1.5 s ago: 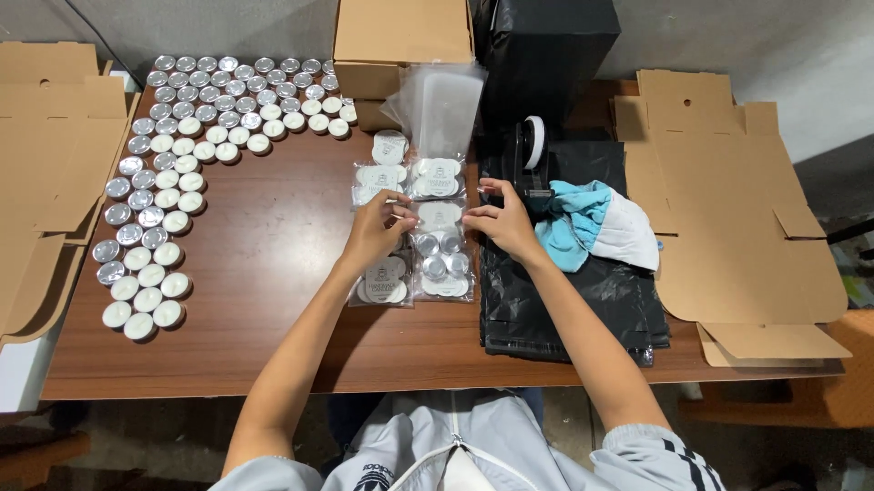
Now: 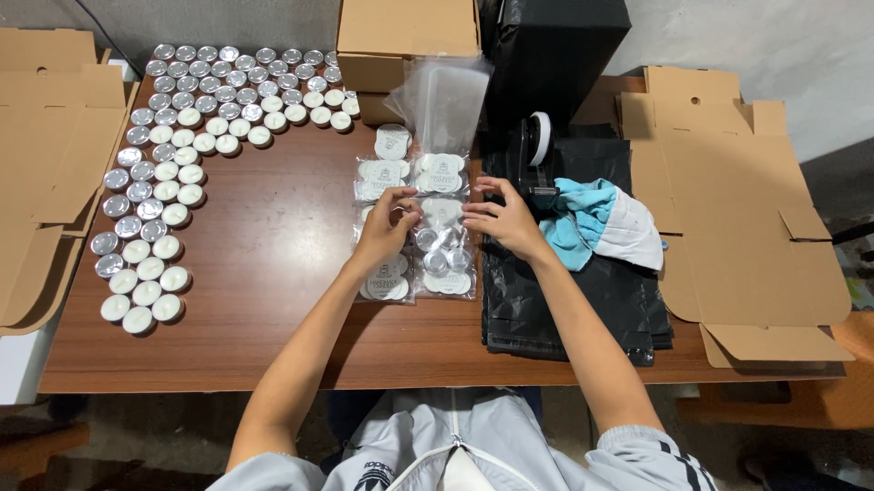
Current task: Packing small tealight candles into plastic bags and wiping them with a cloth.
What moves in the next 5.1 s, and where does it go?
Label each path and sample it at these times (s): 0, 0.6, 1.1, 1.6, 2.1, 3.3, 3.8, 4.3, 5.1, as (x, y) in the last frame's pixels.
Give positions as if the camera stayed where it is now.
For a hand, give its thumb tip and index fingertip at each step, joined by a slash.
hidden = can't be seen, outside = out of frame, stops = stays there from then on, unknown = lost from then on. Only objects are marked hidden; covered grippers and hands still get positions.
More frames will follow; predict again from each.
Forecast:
left hand: (416, 214)/(416, 192) (412, 219)/(411, 193) (417, 235)/(429, 201) (414, 258)/(435, 223) (433, 268)/(434, 257) stops
right hand: (465, 224)/(480, 180) (466, 220)/(480, 173) (473, 233)/(473, 184) (465, 251)/(460, 210) (459, 240)/(456, 234) (456, 251)/(467, 235) (452, 258)/(447, 243) (456, 262)/(450, 247) (455, 259)/(460, 249)

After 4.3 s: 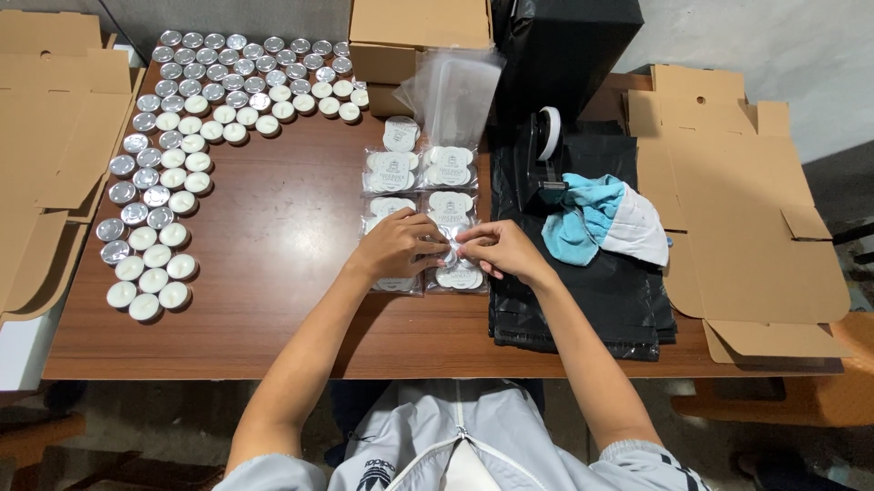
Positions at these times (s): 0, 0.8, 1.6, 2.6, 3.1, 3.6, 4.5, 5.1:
left hand: (441, 262)/(447, 251) (440, 260)/(444, 250) (439, 262)/(444, 252) (447, 260)/(446, 252) (453, 260)/(449, 251) (451, 260)/(454, 253) (452, 263)/(466, 254) (446, 260)/(467, 258)
right hand: (466, 255)/(459, 240) (465, 252)/(469, 242) (464, 258)/(459, 239) (470, 259)/(466, 239) (476, 255)/(474, 238) (496, 264)/(484, 250) (505, 288)/(486, 266) (476, 281)/(473, 246)

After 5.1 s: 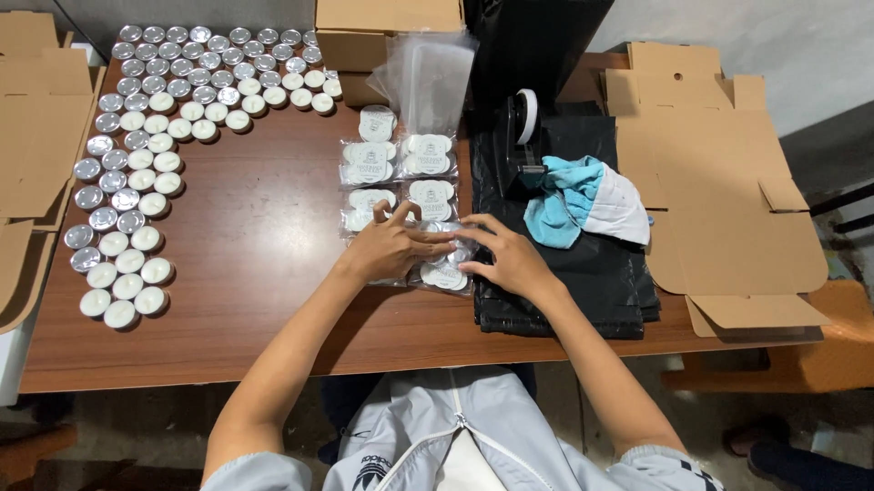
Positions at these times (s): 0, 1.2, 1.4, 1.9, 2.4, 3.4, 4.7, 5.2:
clear plastic bag filled with tealights: (445, 247) (441, 242) (442, 244) (442, 242) (442, 242) (442, 242) (437, 197) (437, 198)
left hand: (427, 251)/(448, 247) (424, 260)/(429, 249) (427, 261)/(433, 246) (421, 259)/(423, 248) (424, 258)/(422, 251) (431, 238)/(426, 217) (418, 221)/(418, 198) (417, 217)/(417, 180)
right hand: (458, 270)/(453, 235) (468, 261)/(443, 261) (458, 261)/(438, 244) (459, 260)/(437, 251) (460, 261)/(444, 255) (452, 240)/(454, 227) (447, 273)/(450, 237) (453, 210)/(461, 184)

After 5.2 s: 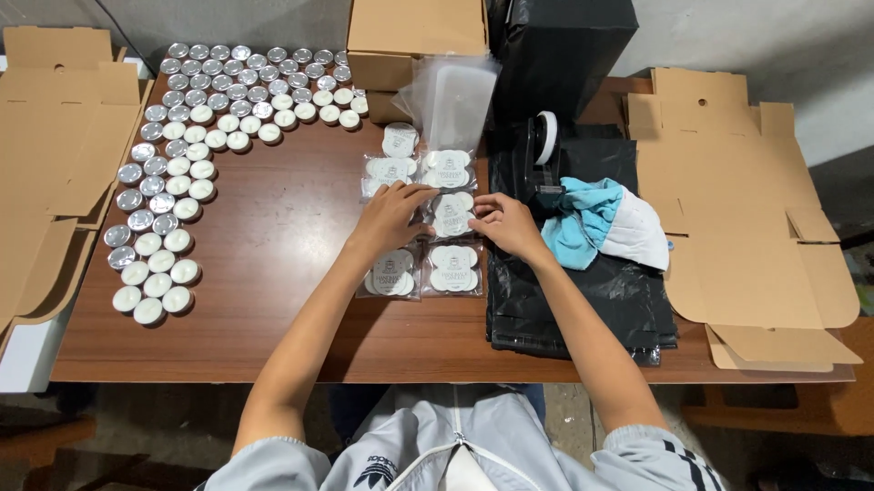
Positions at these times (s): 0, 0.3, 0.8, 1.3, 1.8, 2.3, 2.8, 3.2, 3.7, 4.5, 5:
white tealight candle: (350, 119) (350, 119) (350, 119) (350, 119) (350, 119) (350, 119) (350, 119) (350, 119) (347, 118) (334, 186) (334, 189)
left hand: (433, 232)/(435, 195) (434, 230)/(437, 200) (440, 237)/(437, 206) (435, 224)/(432, 204) (438, 226)/(434, 210) (444, 230)/(442, 214) (429, 220)/(425, 207) (382, 184)/(381, 178) (348, 138)/(351, 118) (348, 196)/(337, 172) (348, 198)/(338, 178)
right hand: (469, 226)/(478, 201) (469, 220)/(467, 201) (466, 228)/(475, 205) (472, 231)/(470, 213) (471, 234)/(470, 218) (474, 228)/(472, 224) (471, 222)/(472, 219) (475, 225)/(473, 212) (472, 217)/(471, 208) (467, 188)/(467, 175) (426, 76)/(461, 79)

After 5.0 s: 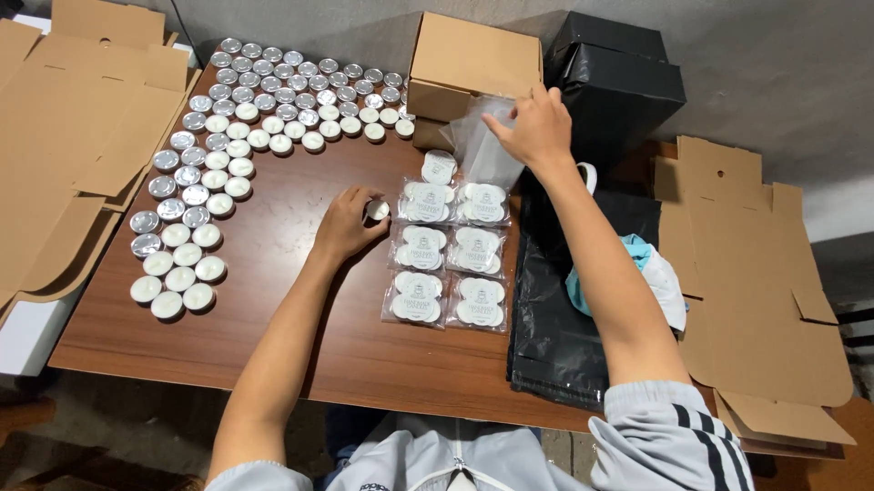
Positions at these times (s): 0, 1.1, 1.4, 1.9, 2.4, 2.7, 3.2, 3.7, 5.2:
white tealight candle: (378, 210) (373, 207) (374, 205) (480, 245) (497, 261) (504, 255) hidden hidden (490, 262)
empty clear plastic bag: (494, 139) (508, 135) (541, 78) (549, 264) (545, 317) (549, 313) (537, 317) (540, 268) (450, 251)
left hand: (386, 219)/(380, 198) (384, 216)/(373, 181) (384, 215)/(370, 178) (474, 259)/(484, 217) (486, 285)/(499, 240) (504, 273)/(512, 245) (538, 290)/(537, 282) (507, 263)/(512, 271) (444, 264)/(447, 259)
right hand: (483, 116)/(515, 123) (533, 59)/(534, 65) (618, 59)/(628, 90) (586, 275)/(589, 270) (572, 294)/(570, 279) (573, 297)/(566, 289) (565, 296)/(552, 285) (561, 273)/(553, 277) (483, 273)/(494, 254)

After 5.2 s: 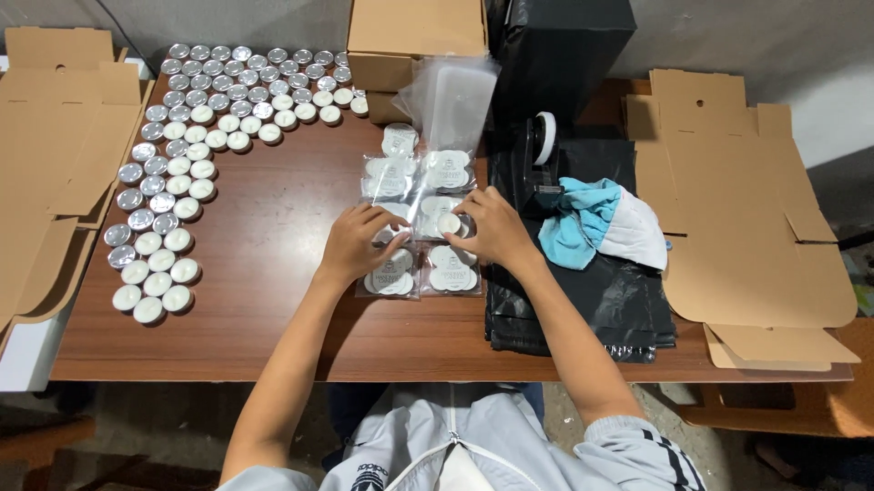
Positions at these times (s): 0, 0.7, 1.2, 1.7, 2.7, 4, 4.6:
white tealight candle: (448, 224) (511, 202) (537, 200) (537, 198) (536, 195) (524, 193) (525, 191)
empty clear plastic bag: (406, 218) (417, 193) stops
blue and white cloth: (602, 224) (625, 224) (620, 231) (542, 205) (541, 226) (518, 232) (521, 232)
left hand: (405, 233)/(406, 227) (518, 213)/(514, 189) (534, 210)/(541, 184) (540, 220)/(548, 178) (533, 206)/(537, 181) (530, 211)/(528, 167) (529, 214)/(534, 165)
right hand: (447, 237)/(456, 216) (553, 207)/(568, 184) (626, 215)/(627, 198) (541, 226)/(546, 203) (541, 221)/(545, 211) (545, 200)/(552, 180) (545, 200)/(551, 182)

